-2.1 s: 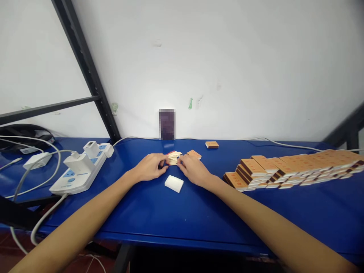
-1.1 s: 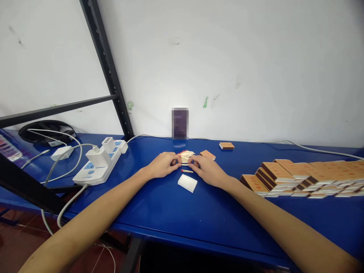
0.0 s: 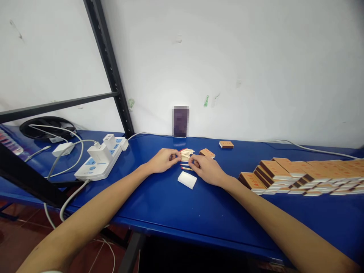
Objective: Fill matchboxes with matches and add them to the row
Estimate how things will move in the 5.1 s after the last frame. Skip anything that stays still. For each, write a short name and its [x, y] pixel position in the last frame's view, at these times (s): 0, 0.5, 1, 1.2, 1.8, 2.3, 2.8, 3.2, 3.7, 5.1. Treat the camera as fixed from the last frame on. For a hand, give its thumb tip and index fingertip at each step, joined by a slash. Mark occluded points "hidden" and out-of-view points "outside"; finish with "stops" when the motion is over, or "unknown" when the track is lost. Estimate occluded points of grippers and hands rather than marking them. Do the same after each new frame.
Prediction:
right hand: [191, 164]/[191, 168] [190, 162]/[188, 163] [190, 162]/[188, 164] [190, 162]/[190, 166] [189, 161]/[188, 163] [189, 161]/[185, 163] [189, 164]/[190, 167] [191, 160]/[188, 161] stops

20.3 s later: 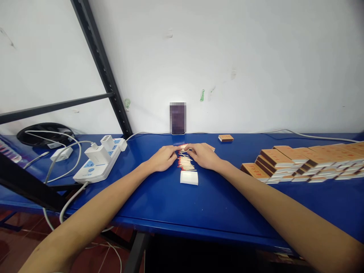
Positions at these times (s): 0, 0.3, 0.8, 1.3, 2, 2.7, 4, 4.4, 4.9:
left hand: [175, 153]/[184, 149] [175, 154]/[183, 151] [175, 155]/[182, 151] [175, 155]/[184, 151] [174, 153]/[182, 147] [175, 154]/[183, 150] [176, 156]/[183, 154] [181, 156]/[185, 151] [184, 162]/[185, 154]
right hand: [188, 151]/[184, 151] [187, 151]/[184, 152] [188, 152]/[187, 155] [190, 149]/[188, 151] [190, 150]/[188, 153] [190, 149]/[188, 152] [189, 152]/[186, 155] [186, 153]/[184, 153] [198, 165]/[192, 153]

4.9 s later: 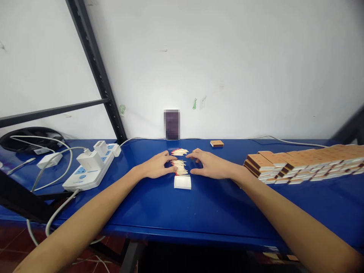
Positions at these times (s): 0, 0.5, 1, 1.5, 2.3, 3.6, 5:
bunch of red-tipped matches: [179, 168] [178, 166] [178, 167] [178, 166] [179, 164] [180, 165] [182, 179]
left hand: [178, 168]/[179, 159] [181, 175]/[181, 160] [181, 176]/[180, 164] [181, 170]/[178, 167] [179, 167]/[178, 166] [179, 165]/[179, 166] [181, 184]/[177, 183]
right hand: [191, 170]/[186, 158] [180, 172]/[175, 162] [181, 172]/[176, 163] [181, 174]/[177, 163] [180, 167]/[177, 165] [182, 165]/[179, 166] [183, 181]/[185, 182]

